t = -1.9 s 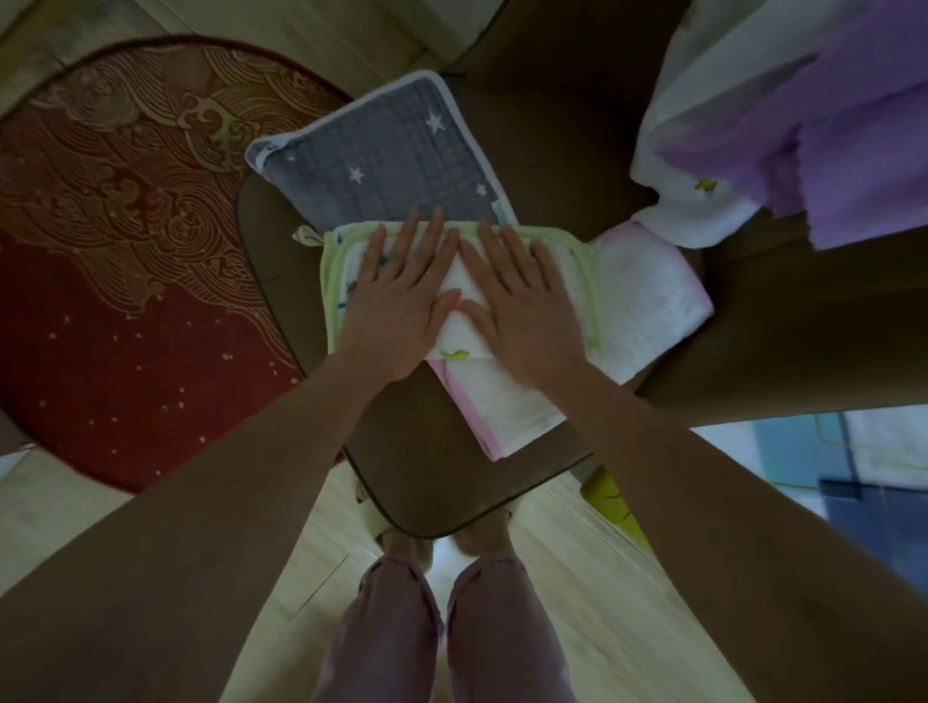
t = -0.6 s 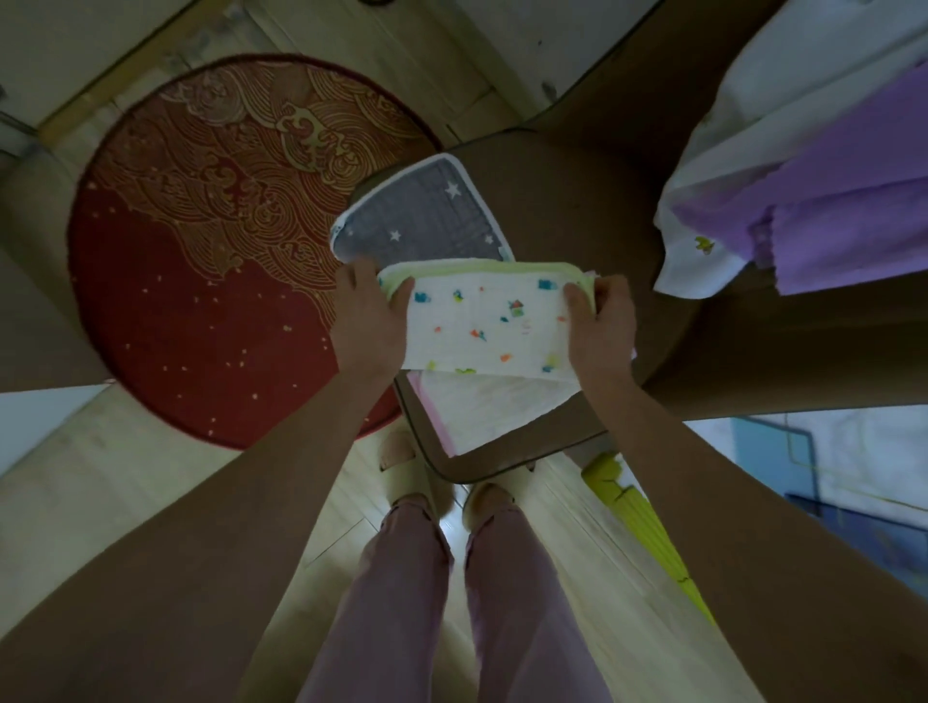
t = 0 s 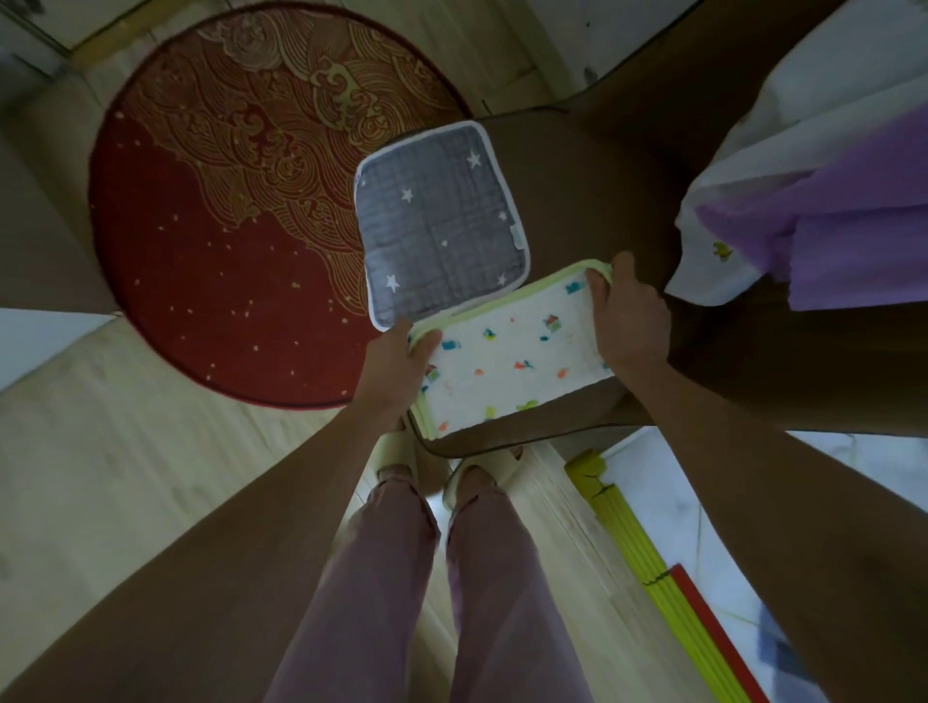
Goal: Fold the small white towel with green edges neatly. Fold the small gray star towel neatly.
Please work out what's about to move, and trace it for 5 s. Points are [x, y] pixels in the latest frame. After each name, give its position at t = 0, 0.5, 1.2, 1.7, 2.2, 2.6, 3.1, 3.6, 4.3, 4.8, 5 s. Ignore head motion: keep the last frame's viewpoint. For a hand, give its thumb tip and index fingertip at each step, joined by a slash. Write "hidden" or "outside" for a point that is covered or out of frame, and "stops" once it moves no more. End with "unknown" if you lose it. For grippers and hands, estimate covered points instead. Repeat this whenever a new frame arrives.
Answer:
small white towel with green edges: [510, 352] [509, 349] [561, 350] stops
small gray and white star towel: [441, 225] [441, 225] [459, 203] [419, 187] [440, 167] [490, 115] outside [455, 223] [455, 216] stops
left hand: [433, 327]/[417, 336] [481, 363]/[472, 316] [453, 296]/[450, 297] [418, 304]/[420, 293] [447, 204]/[450, 212] [452, 125]/[455, 134] [389, 12]/[405, 43] [392, 231]/[398, 252] [387, 198]/[384, 224] [446, 241]/[439, 196] [430, 227]/[405, 180]
right hand: [591, 269]/[611, 271] [519, 323]/[521, 278] [533, 272]/[531, 264] [511, 257]/[504, 252] [542, 180]/[538, 185] [569, 138]/[555, 148] [575, 21]/[560, 22] [541, 238]/[537, 245] [527, 181]/[535, 191] [463, 239]/[463, 190] [495, 209]/[513, 160]

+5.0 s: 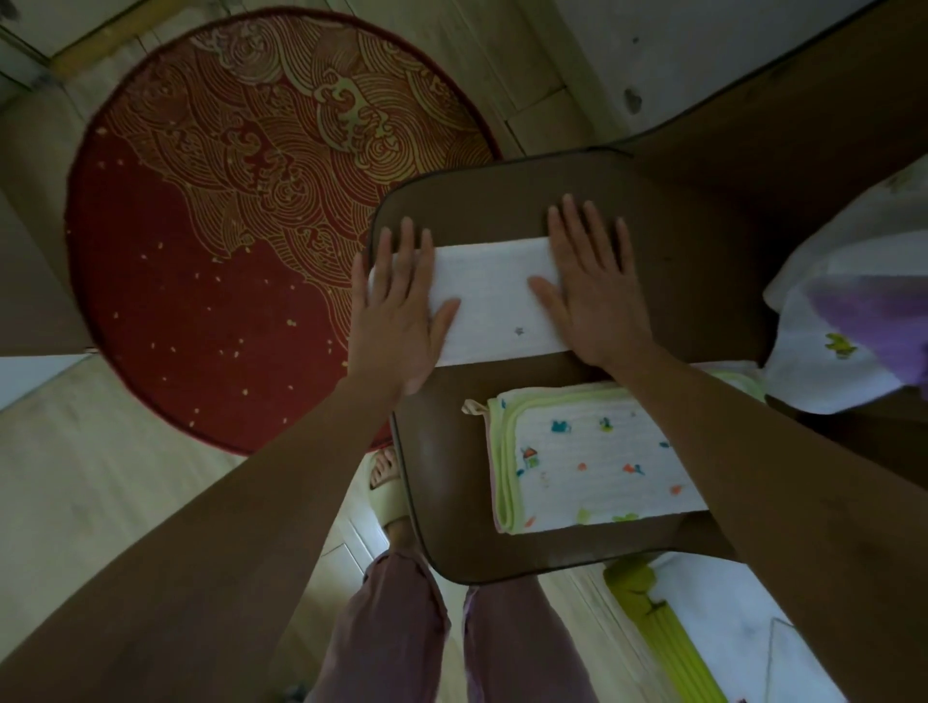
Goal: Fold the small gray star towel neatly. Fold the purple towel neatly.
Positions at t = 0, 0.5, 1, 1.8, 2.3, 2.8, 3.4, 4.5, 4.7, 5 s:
small white towel with green edges: [612, 454] [612, 454] [612, 454] [659, 397] [607, 305] [657, 336] [733, 502] stops
small gray and white star towel: [490, 300] [491, 299] [628, 437] [645, 484] [639, 379] [728, 345] [737, 409] stops
small white towel with pink edges: hidden hidden hidden hidden [632, 236] [639, 257] hidden hidden hidden hidden
purple towel: [882, 319] [882, 319] [882, 319] [882, 319] [882, 319] [882, 319] outside hidden hidden hidden
left hand: [452, 296]/[421, 235] [423, 285]/[399, 291] [515, 368]/[505, 375] [552, 446]/[526, 388] [572, 427]/[543, 407] [649, 449]/[625, 422] unknown
right hand: [534, 274]/[557, 211] [561, 266]/[581, 254] [759, 388]/[736, 394] [697, 452]/[757, 416] [588, 343]/[633, 278] [666, 361]/[691, 299] unknown

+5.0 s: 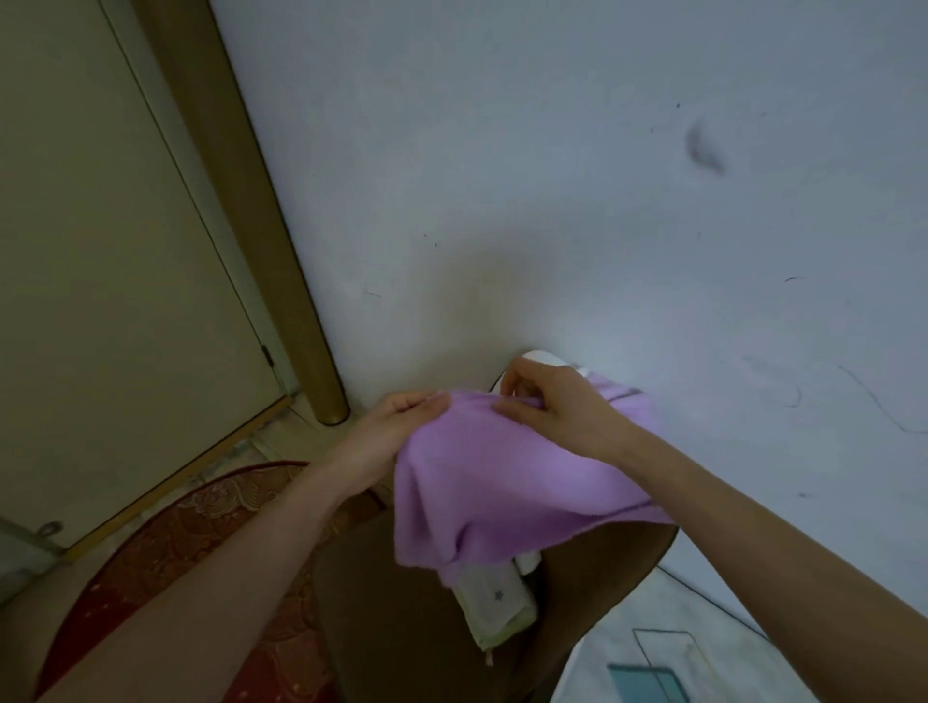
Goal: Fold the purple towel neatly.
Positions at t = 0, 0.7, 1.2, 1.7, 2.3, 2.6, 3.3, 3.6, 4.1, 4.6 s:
purple towel: [508, 478] [248, 591] [252, 625] [259, 628] [267, 661] [296, 636] [240, 643] [273, 597] [235, 630] [206, 645]
left hand: [449, 396]/[468, 412] [209, 512]/[227, 530] [190, 586]/[146, 604] [115, 624]/[70, 654] [142, 650]/[161, 605] [145, 581]/[150, 590] [189, 564]/[196, 576] [124, 525]/[132, 529] [177, 570]/[195, 572] [144, 581]/[158, 588]
right hand: [497, 400]/[511, 402] [230, 549]/[238, 537] [216, 594]/[236, 574] [310, 547]/[306, 562] [229, 589]/[235, 603] [249, 570]/[253, 574] [228, 585]/[239, 571] [266, 587]/[275, 592] [221, 551]/[232, 549] [156, 575]/[149, 563]

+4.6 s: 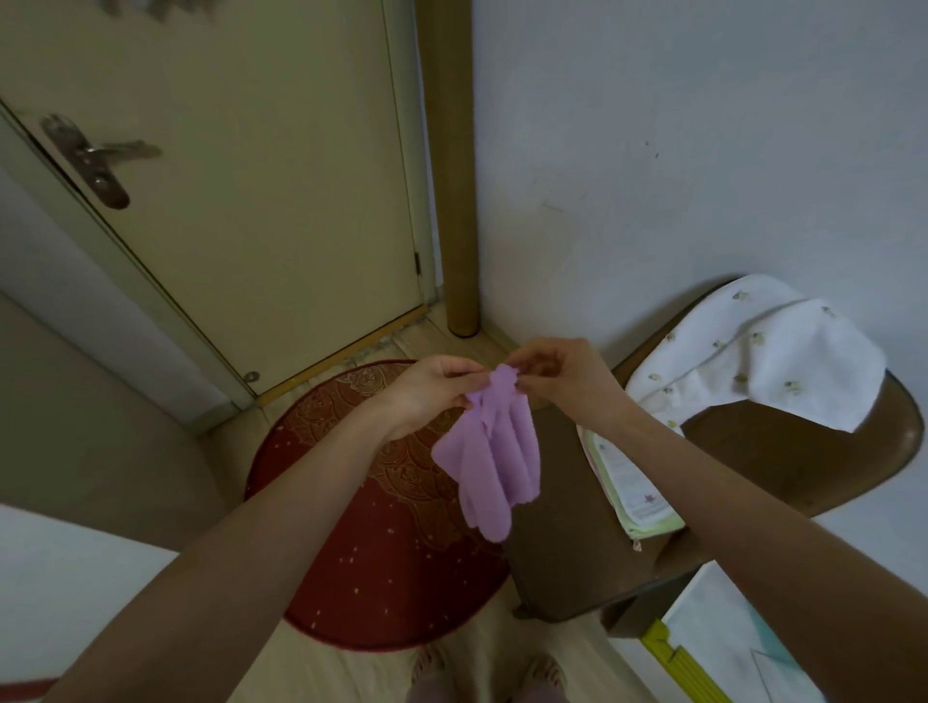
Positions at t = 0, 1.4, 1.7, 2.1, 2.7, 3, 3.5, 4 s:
purple towel: [493, 449] [489, 428] [511, 448] [518, 477] [548, 440] [547, 460] [517, 446] [528, 434]
left hand: [487, 382]/[501, 388] [504, 355]/[504, 345] [499, 372]/[505, 362] [524, 386]/[508, 373] [552, 406]/[553, 401] [555, 444]/[527, 439] [512, 394]/[513, 399] [507, 426]/[493, 428]
right hand: [508, 377]/[502, 367] [516, 345]/[520, 359] [512, 362]/[511, 357] [526, 391]/[534, 400] [585, 357]/[588, 366] [591, 347]/[596, 360] [535, 391]/[544, 362] [534, 366]/[529, 372]

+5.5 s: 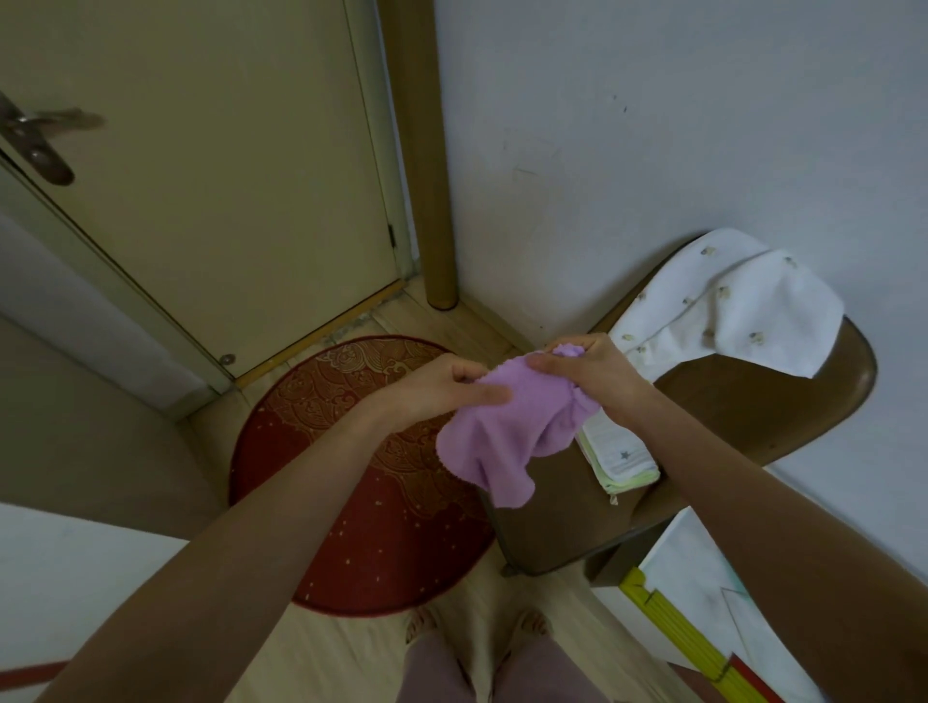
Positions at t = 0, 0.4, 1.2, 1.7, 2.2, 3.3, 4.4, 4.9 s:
purple towel: [512, 420] [572, 431] [538, 443] [528, 416] [526, 403] [532, 416] [513, 400] [529, 407]
left hand: [516, 397]/[487, 410] [484, 393]/[477, 408] [494, 418]/[488, 421] [501, 396]/[504, 372] [494, 358]/[505, 359] [489, 353]/[500, 350] [410, 353]/[422, 356] [431, 369]/[420, 356]
right hand: [533, 354]/[541, 370] [551, 373]/[559, 377] [552, 384]/[554, 374] [523, 369]/[530, 371] [520, 345]/[525, 364] [515, 343]/[514, 349] [601, 400]/[605, 367] [641, 385]/[647, 384]

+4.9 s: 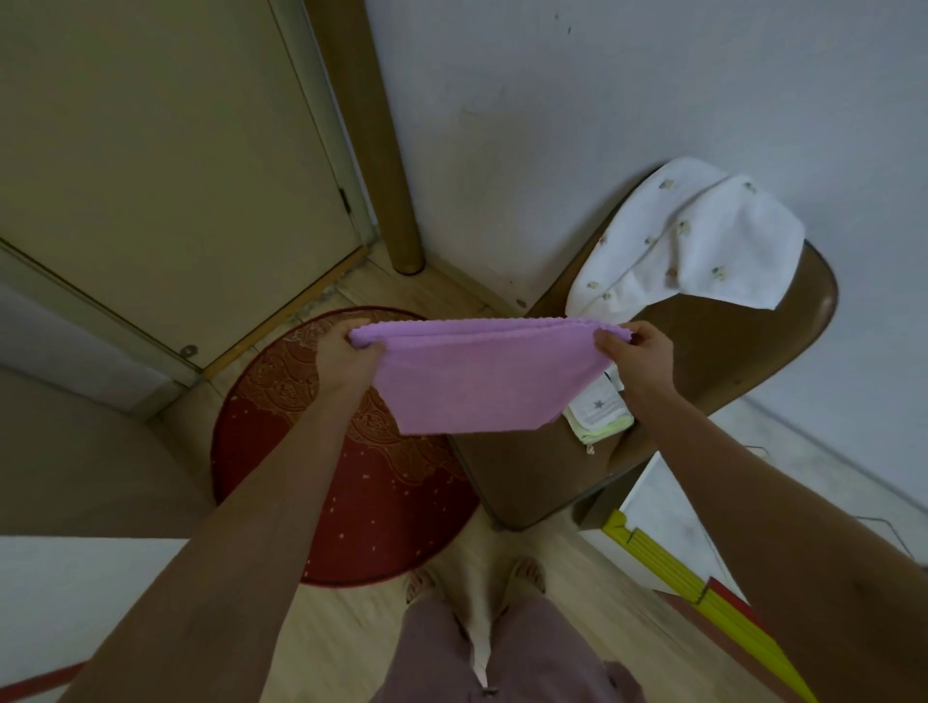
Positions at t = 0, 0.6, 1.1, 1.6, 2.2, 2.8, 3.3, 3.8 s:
purple towel: [486, 373] [530, 349] [558, 339] [551, 366] [537, 427] [527, 414] stops
left hand: [379, 344]/[367, 331] [418, 317]/[421, 317] [446, 304]/[449, 306] [448, 330]/[444, 331] [447, 397]/[439, 398] [456, 360]/[456, 363] [488, 371]/[491, 363] [511, 370]/[494, 349]
right hand: [600, 337]/[606, 335] [641, 329]/[655, 329] [676, 319]/[686, 320] [661, 343]/[665, 330] [628, 394]/[636, 399] [583, 351]/[582, 346] [543, 375]/[543, 360] [561, 366]/[573, 356]

